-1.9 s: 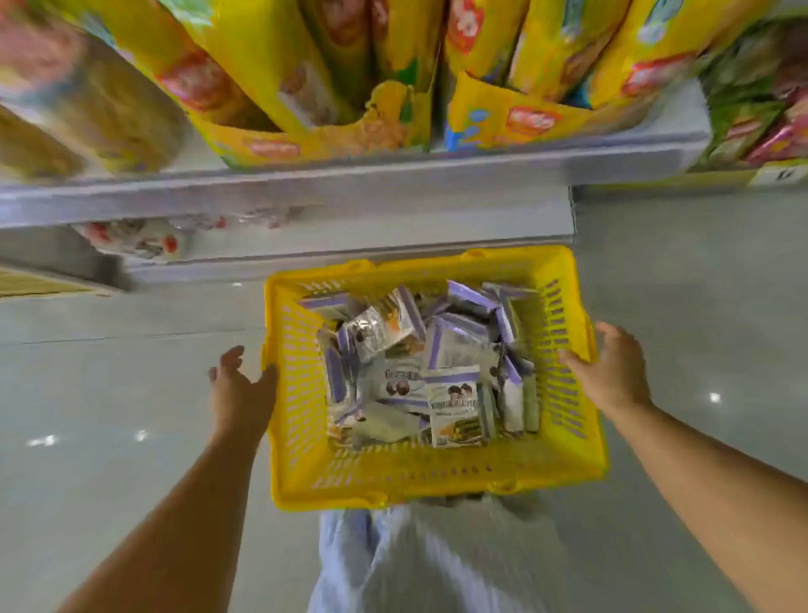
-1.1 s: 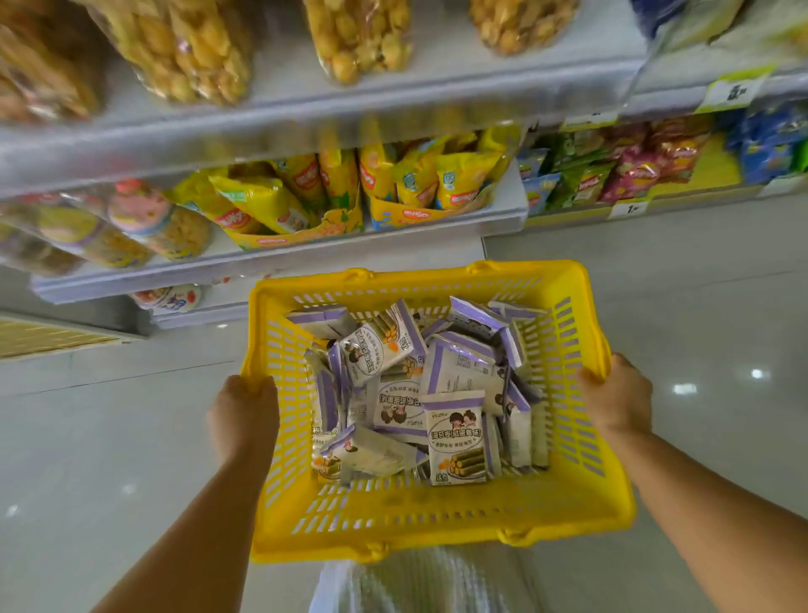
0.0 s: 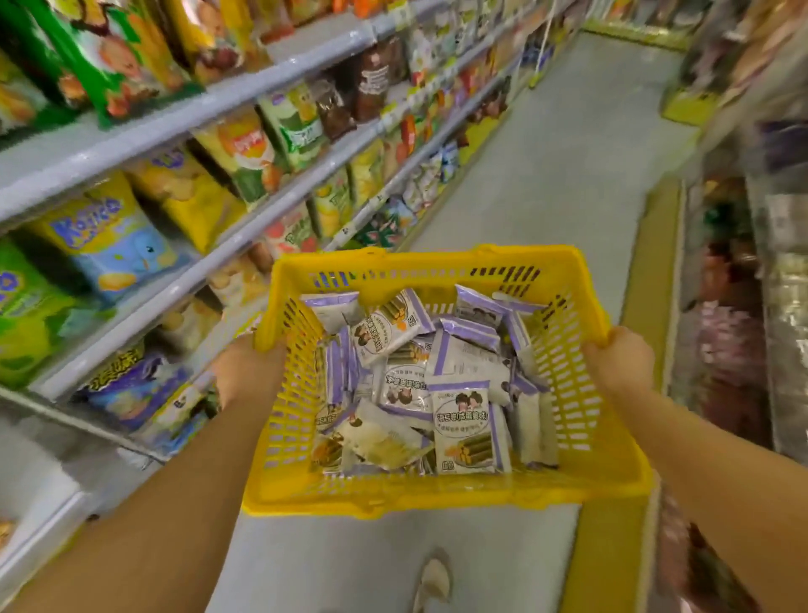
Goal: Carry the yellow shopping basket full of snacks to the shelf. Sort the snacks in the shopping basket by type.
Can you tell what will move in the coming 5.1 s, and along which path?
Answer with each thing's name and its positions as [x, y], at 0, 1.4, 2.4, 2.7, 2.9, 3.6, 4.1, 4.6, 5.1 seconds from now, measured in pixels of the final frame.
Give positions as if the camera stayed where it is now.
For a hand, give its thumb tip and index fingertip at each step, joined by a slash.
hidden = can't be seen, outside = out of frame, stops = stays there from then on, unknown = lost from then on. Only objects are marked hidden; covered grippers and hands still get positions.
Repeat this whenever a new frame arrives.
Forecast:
yellow shopping basket: [442, 382] [614, 119] [676, 93] [673, 105] [656, 127] [604, 221] [600, 232] stops
left hand: [279, 336]/[267, 350] [531, 92]/[525, 99] [605, 70]/[604, 68] [607, 79]/[603, 83] [598, 99]/[594, 103] [567, 195]/[564, 197] [563, 207]/[557, 208] [593, 207]/[595, 206] [586, 221]/[589, 221]
right hand: [591, 344]/[602, 352] [711, 145]/[719, 151] [744, 122]/[750, 129] [737, 133]/[743, 140] [716, 155]/[721, 162] [647, 246]/[651, 252] [644, 254]/[650, 258] [625, 234]/[634, 230] [606, 240]/[614, 237]

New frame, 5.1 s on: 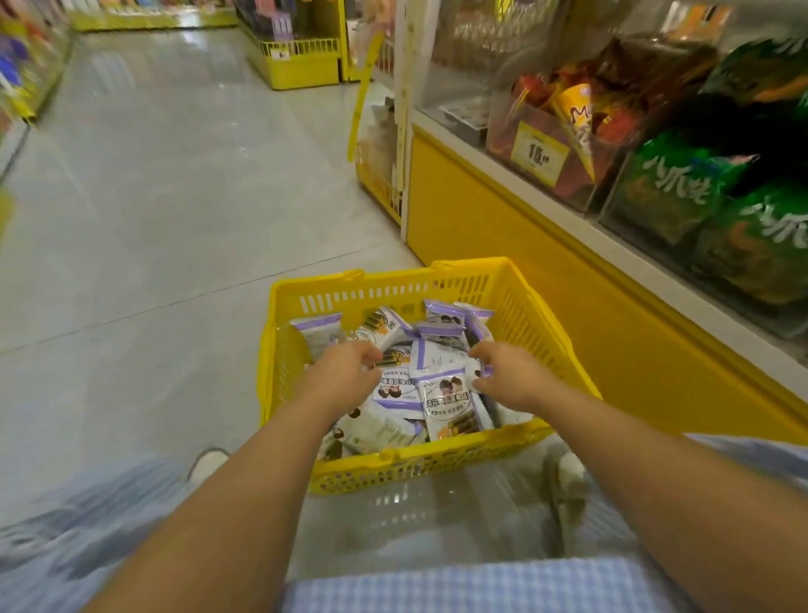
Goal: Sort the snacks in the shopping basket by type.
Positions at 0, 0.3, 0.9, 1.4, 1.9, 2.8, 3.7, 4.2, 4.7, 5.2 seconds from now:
purple and white seaweed roll packet: [375, 428] [375, 428] [367, 410] [374, 291] [350, 327] [340, 331] [359, 273] [332, 303] [319, 309] [319, 309]
purple and white seaweed roll packet: [448, 403] [448, 403] [442, 404] [472, 292] [462, 305] [451, 330] [445, 290] [394, 305] stops
purple and white seaweed roll packet: [441, 356] [441, 356] [429, 367] [464, 262] [452, 276] [496, 318] stops
purple and white seaweed roll packet: [396, 383] [396, 383] [396, 383] [396, 383] [396, 383] [410, 371] [359, 305] [322, 321] [308, 326] [308, 326]
left hand: [377, 365]/[378, 351] [383, 408]/[385, 390] [377, 397]/[377, 380] [369, 295]/[366, 275] [372, 329]/[377, 315] [383, 410]/[425, 374] [366, 293]/[359, 243] [317, 304]/[315, 267] [396, 347]/[409, 335] [461, 423]/[460, 377]
right hand: [470, 378]/[469, 348] [439, 393]/[447, 346] [433, 407]/[444, 352] [467, 299]/[474, 276] [457, 308]/[464, 291] [451, 323]/[462, 323] [450, 276]/[455, 274] [418, 288]/[420, 277] [459, 366]/[456, 359] [486, 384]/[483, 358]

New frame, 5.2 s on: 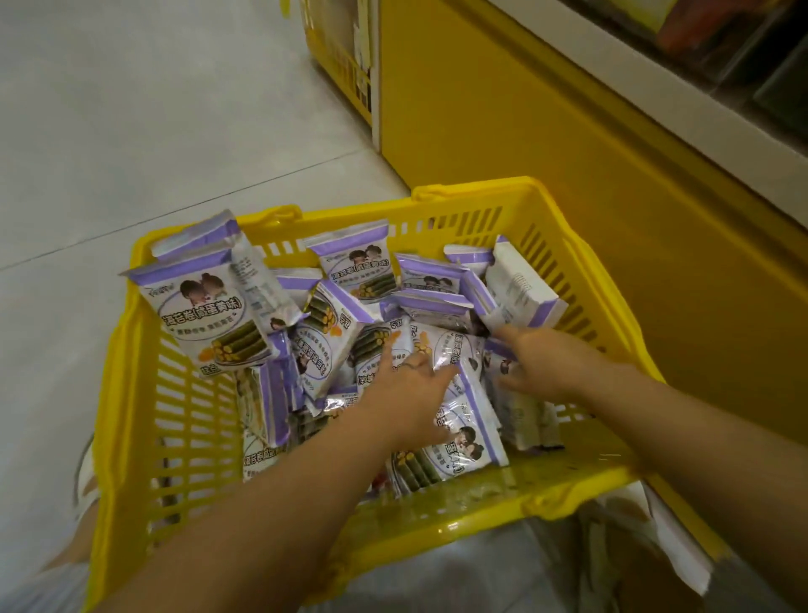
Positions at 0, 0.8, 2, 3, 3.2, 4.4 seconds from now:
purple and white seaweed roll packet: [524, 286] [524, 286] [533, 208] [520, 259] stops
pair of purple and white seaweed roll packets: [444, 436] [448, 406] [384, 245] [399, 248] [404, 256] [404, 256]
purple and white seaweed roll packet: [520, 398] [515, 395] [492, 262] [478, 315] stops
left hand: [459, 432]/[458, 360] [447, 420]/[434, 374] [388, 230]/[311, 167] [401, 334]/[411, 294] [395, 338]/[401, 295] [387, 348]/[403, 315]
right hand: [495, 373]/[490, 331] [490, 380]/[490, 326] [500, 255]/[519, 209] [485, 443]/[467, 417] [472, 461]/[451, 413] [443, 425]/[431, 392]

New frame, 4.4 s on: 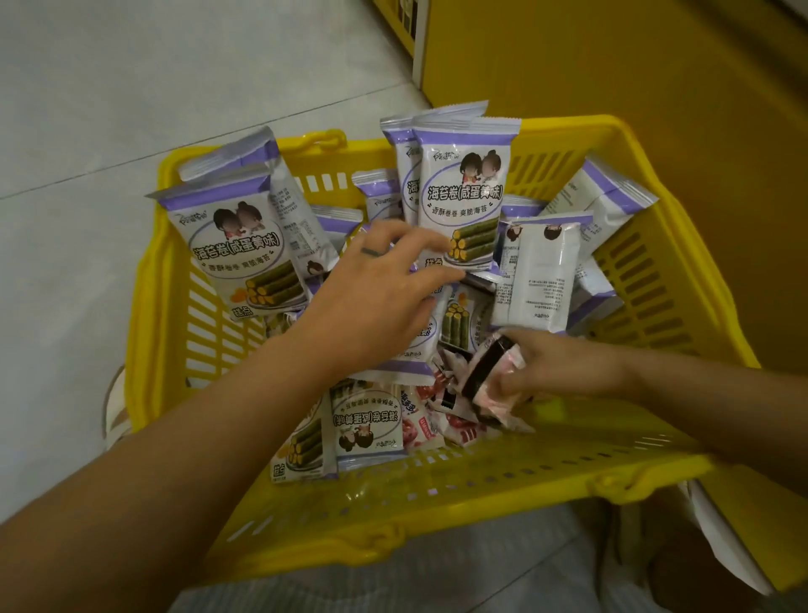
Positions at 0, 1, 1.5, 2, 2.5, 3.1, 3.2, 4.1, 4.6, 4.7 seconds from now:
purple and white seaweed roll packet: [540, 276] [577, 275] [597, 275] [642, 285] [639, 280] [639, 281] [638, 282] [639, 279] [639, 285] [628, 282]
pink snack packet with black stripe: [492, 377] [292, 444] hidden hidden hidden hidden hidden hidden [274, 438] [274, 438]
handful of small pink snack packets: [454, 411] [454, 411] [493, 418] [474, 433] [485, 418] [495, 416] [497, 417] [523, 407] [508, 372] [472, 357]
left hand: [435, 302]/[454, 266] [354, 367]/[371, 358] [499, 401]/[526, 377] [470, 423]/[538, 415] [493, 423]/[533, 394] [486, 423]/[551, 389] [487, 423]/[559, 387] [509, 397]/[557, 401] [499, 376]/[546, 354] [445, 367]/[498, 338]
right hand: [486, 389]/[473, 354] [508, 403]/[467, 377] [597, 303]/[581, 228] [625, 288]/[641, 201] [620, 290]/[639, 204] [621, 288]/[638, 203] [619, 287]/[638, 203] [617, 286]/[635, 201] [624, 294]/[653, 205] [610, 294]/[644, 195]

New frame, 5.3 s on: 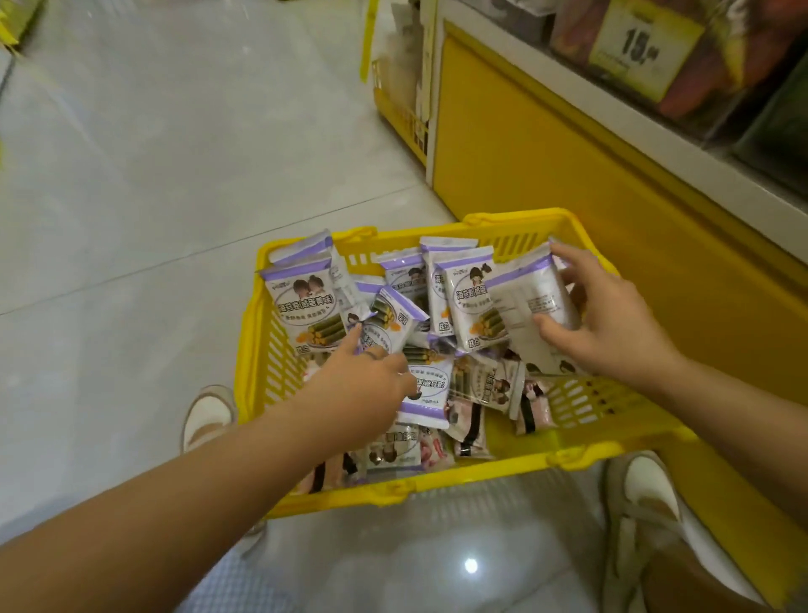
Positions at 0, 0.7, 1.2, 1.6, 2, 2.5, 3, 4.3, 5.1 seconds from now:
pair of purple and white seaweed roll packets: [471, 297] [471, 297] [471, 297] [471, 297] [471, 297] [471, 297] [471, 297] [481, 295] [521, 282]
purple and white seaweed roll packet: [535, 310] [635, 274] [622, 278] [618, 280] [616, 284] [581, 319] [559, 332] [533, 308] [542, 288]
handful of small pink snack packets: [416, 377] [348, 374] [348, 374] [348, 374] [348, 374] hidden hidden hidden hidden
small pink snack packets with black stripe: [534, 404] [537, 411] [539, 409] [547, 405] [571, 411] [412, 382] [330, 384] [347, 365] [347, 365]
left hand: [393, 396]/[411, 377] [520, 415]/[550, 391] [524, 404]/[543, 388] [533, 408]/[549, 385] [561, 427]/[576, 404] [409, 385]/[402, 371] [324, 357]/[315, 348] [484, 296]/[457, 259] [538, 283]/[485, 242]
right hand: [531, 318]/[538, 245] [609, 285]/[663, 250] [600, 285]/[645, 251] [598, 288]/[643, 252] [596, 293]/[637, 254] [569, 321]/[603, 278] [551, 332]/[576, 286] [540, 307]/[538, 279] [549, 276]/[529, 255]

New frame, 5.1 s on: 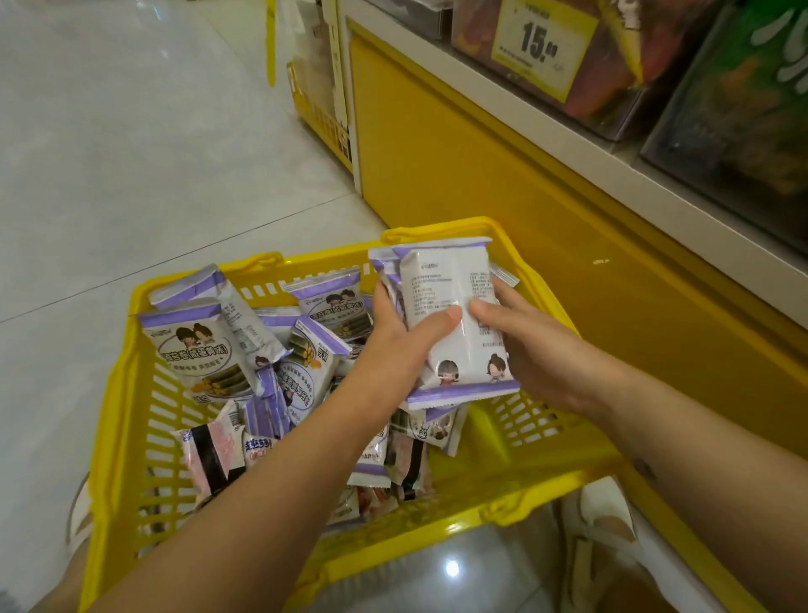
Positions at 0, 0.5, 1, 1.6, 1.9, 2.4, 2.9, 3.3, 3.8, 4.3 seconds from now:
pair of purple and white seaweed roll packets: [423, 322] [484, 357] [451, 433] [465, 438] [460, 435] [465, 427] stops
purple and white seaweed roll packet: [452, 322] [479, 380] [470, 464] [480, 466] stops
purple and white seaweed roll packet: [369, 452] [369, 452] [382, 440] [397, 426] [396, 459] [400, 449] [390, 409] [337, 325] [378, 340] [391, 334]
purple and white seaweed roll packet: [429, 425] [429, 425] [429, 425] [429, 425] [429, 425] [401, 372] [402, 346] [447, 289] [449, 335] [424, 340]
left hand: [456, 310]/[399, 263] [441, 323]/[415, 282] [402, 441]/[414, 441] [451, 484]/[452, 463] [420, 448]/[421, 458] [401, 430]/[399, 413] [390, 402]/[377, 395] [328, 295]/[345, 295] [356, 305]/[361, 296] [416, 310]/[401, 283]
right hand: [464, 302]/[446, 276] [484, 392]/[473, 317] [480, 477]/[439, 404] [504, 451]/[451, 416] [467, 436]/[455, 419] [405, 394]/[409, 399] [431, 357]/[427, 332] [472, 271]/[461, 270] [474, 281]/[467, 270] [462, 280]/[454, 270]

